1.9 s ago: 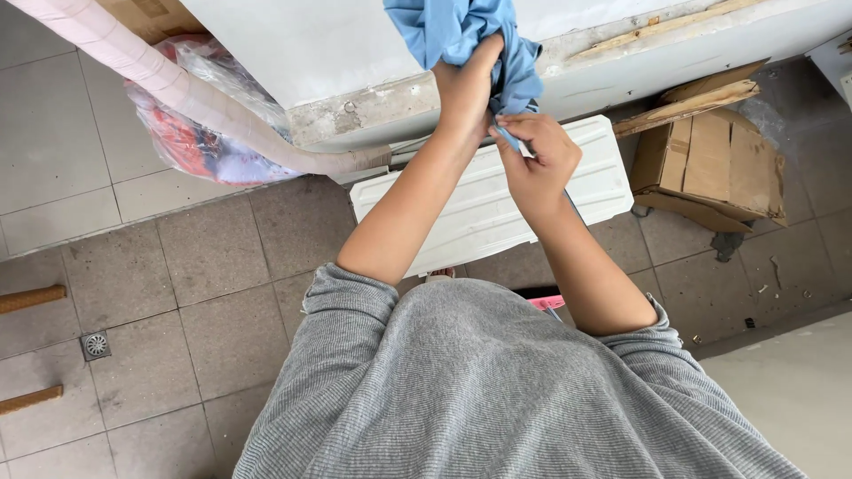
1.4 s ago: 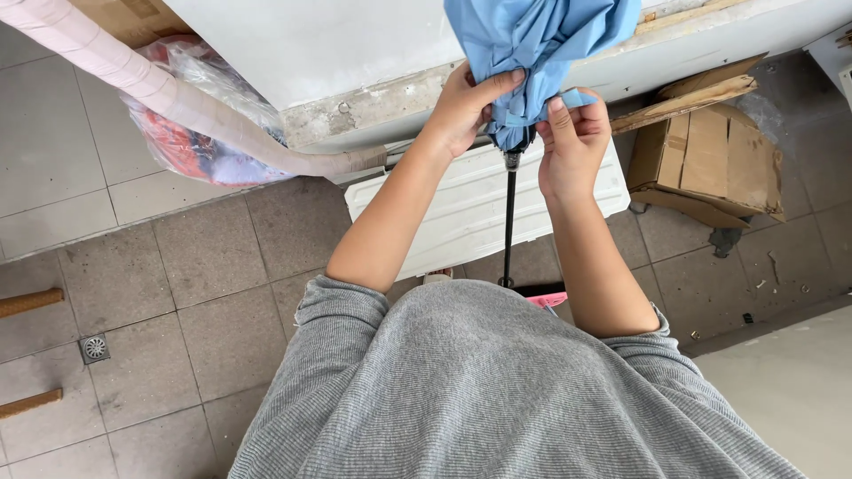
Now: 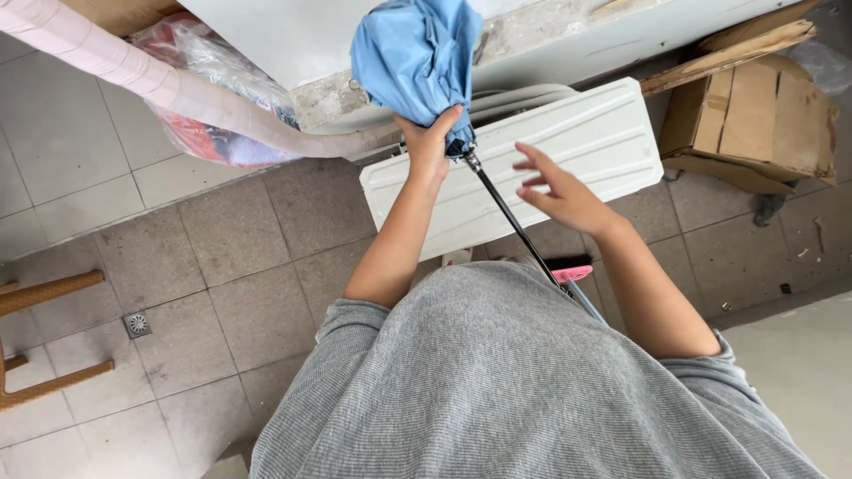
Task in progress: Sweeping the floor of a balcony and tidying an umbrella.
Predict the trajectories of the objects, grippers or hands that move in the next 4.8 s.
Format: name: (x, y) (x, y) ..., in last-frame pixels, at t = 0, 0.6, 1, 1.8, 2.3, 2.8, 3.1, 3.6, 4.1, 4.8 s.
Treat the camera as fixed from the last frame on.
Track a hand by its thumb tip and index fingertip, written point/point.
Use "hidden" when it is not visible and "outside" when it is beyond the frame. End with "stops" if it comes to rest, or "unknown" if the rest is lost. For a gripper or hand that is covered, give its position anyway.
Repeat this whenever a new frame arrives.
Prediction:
blue folding umbrella: (433, 87) (389, 118) (387, 80) (400, 66) stops
pink broom with blue handle: (579, 293) (579, 293) (579, 293) (579, 293) (579, 293) (579, 293) (579, 293) (664, 426) (590, 370) (450, 347)
left hand: (459, 110)/(411, 92) (360, 121)/(384, 129) (377, 100)/(380, 93) (389, 89)/(373, 118) (510, 101)/(504, 80) (615, 249)/(638, 236) (678, 327)/(704, 325) (732, 463)/(779, 466) (653, 443)/(654, 434) outside/(411, 458)
right hand: (517, 189)/(515, 141) (541, 137)/(545, 137) (525, 42)/(523, 38) (519, 43)/(515, 13) (581, 78)/(598, 41) (678, 270)/(709, 257) (695, 371)/(726, 371) outside outside outside

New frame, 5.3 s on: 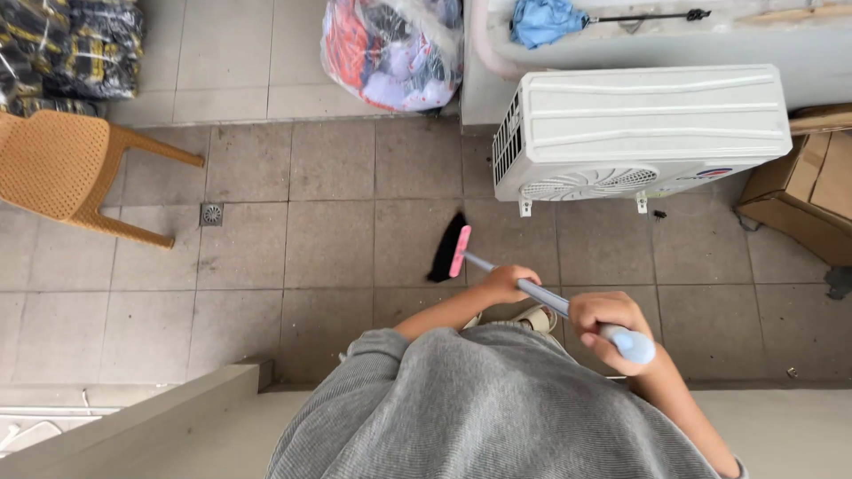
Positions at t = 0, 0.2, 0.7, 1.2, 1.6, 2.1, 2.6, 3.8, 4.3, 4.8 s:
pink broom with blue handle: (535, 291) (575, 306) (533, 286) (511, 225) (558, 240) (505, 229) (465, 242) (500, 332) (482, 325) (532, 368)
left hand: (533, 293)/(539, 283) (561, 298)/(559, 288) (513, 269)/(519, 258) (514, 199)/(522, 185) (579, 205)/(559, 207) (514, 204)/(506, 196) (454, 200)/(446, 199) (477, 275)/(463, 267) (476, 280)/(466, 279) (525, 311)/(513, 298)
right hand: (586, 339)/(599, 335) (698, 398)/(695, 381) (616, 285)/(616, 291) (587, 217)/(593, 221) (668, 226)/(663, 221) (525, 225)/(538, 228) (438, 233)/(456, 238) (442, 335)/(465, 340) (494, 304)/(503, 320) (535, 371)/(569, 399)

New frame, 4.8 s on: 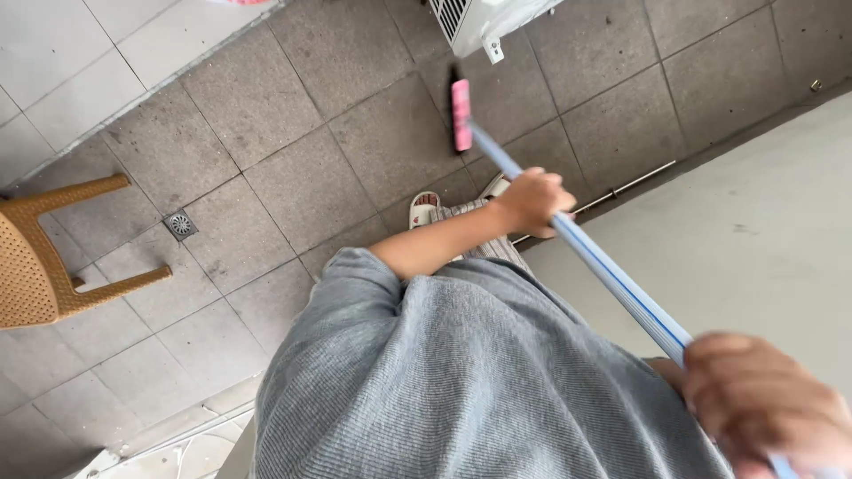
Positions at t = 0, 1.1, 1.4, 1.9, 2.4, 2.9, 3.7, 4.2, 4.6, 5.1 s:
pink broom with blue handle: (575, 236) (583, 258) (542, 216) (752, 173) (765, 74) (837, 109) (665, 261) (545, 225) (392, 286) (568, 285)
left hand: (570, 224)/(552, 217) (568, 234)/(554, 220) (508, 209)/(511, 198) (699, 159)/(696, 155) (696, 73)/(712, 63) (700, 149)/(711, 142) (583, 243)/(591, 246) (513, 211)/(524, 205) (417, 281)/(420, 290) (517, 258)/(524, 260)
right hand: (691, 440)/(727, 433) outside/(665, 462) (676, 282)/(669, 296) outside outside outside (802, 304)/(762, 315) (519, 255)/(495, 275) unknown

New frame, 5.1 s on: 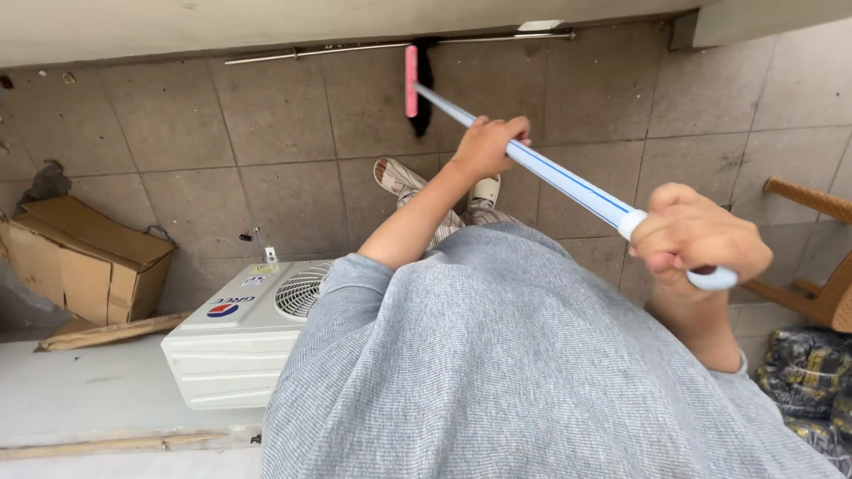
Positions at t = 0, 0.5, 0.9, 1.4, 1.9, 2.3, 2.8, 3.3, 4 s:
pink broom with blue handle: (535, 162) (363, 142) (209, 144) (126, 130) (43, 103) outside outside outside outside
left hand: (525, 146)/(518, 139) (380, 118)/(365, 114) (267, 130)/(259, 131) (231, 108)/(218, 108) (130, 93)/(121, 87) (5, 18)/(8, 50) outside outside outside
right hand: (641, 252)/(668, 246) (540, 266)/(528, 217) (238, 175)/(262, 165) outside/(5, 169) (13, 125)/outside outside outside outside outside

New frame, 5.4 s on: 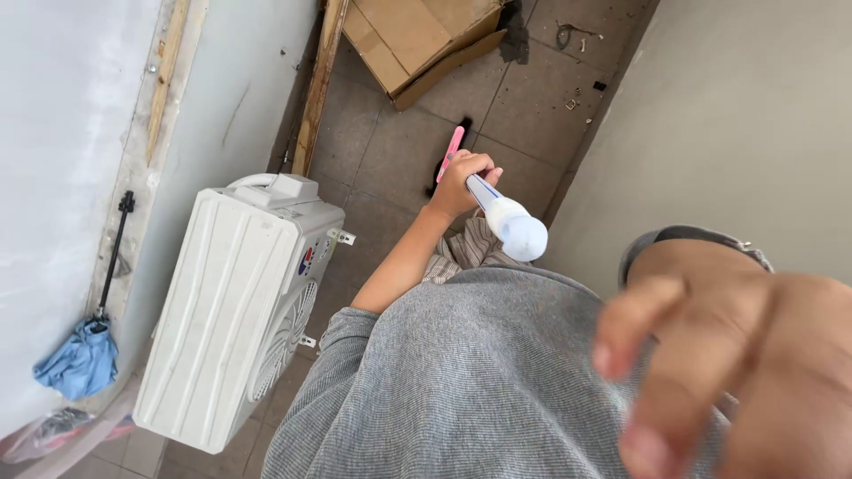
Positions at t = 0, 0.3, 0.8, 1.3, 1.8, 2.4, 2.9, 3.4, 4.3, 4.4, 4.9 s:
pink broom with blue handle: (482, 193) (459, 228) (420, 244) (399, 245) (384, 267) (443, 205) (438, 173) (570, 164) (668, 113) (633, 106) (606, 81)
left hand: (503, 175)/(488, 179) (483, 213)/(471, 214) (448, 228)/(437, 228) (422, 232)/(411, 234) (425, 237)/(417, 238) (459, 198)/(446, 193) (446, 173)/(440, 167) (564, 175)/(561, 167) (624, 145)/(616, 132) (593, 139)/(587, 131) (567, 131)/(579, 121)

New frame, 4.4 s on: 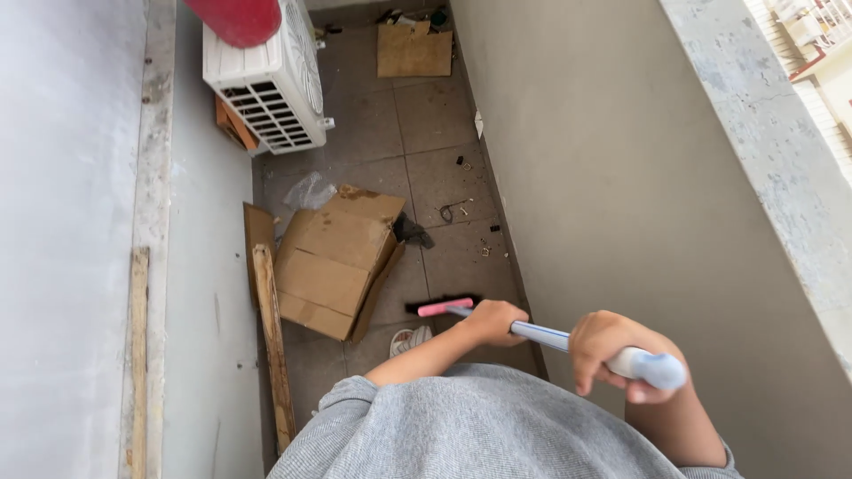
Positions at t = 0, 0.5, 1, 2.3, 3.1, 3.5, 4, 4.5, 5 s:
pink broom with blue handle: (532, 333) (502, 337) (447, 299) (570, 197) (499, 69) (468, 10) outside outside outside
dark gray rag: (413, 233) (413, 233) (413, 233) (413, 233) (413, 233) (413, 233) (413, 233) (413, 233) outside
left hand: (523, 334)/(514, 329) (501, 348)/(504, 335) (450, 314)/(452, 310) (567, 232)/(560, 226) (509, 108)/(499, 110) (473, 56)/(471, 46) (439, 40)/(436, 31) outside outside
right hand: (623, 391)/(585, 383) (535, 406)/(533, 400) (431, 362)/(448, 370) (634, 167)/(645, 184) (513, 21)/(524, 22) outside outside outside outside

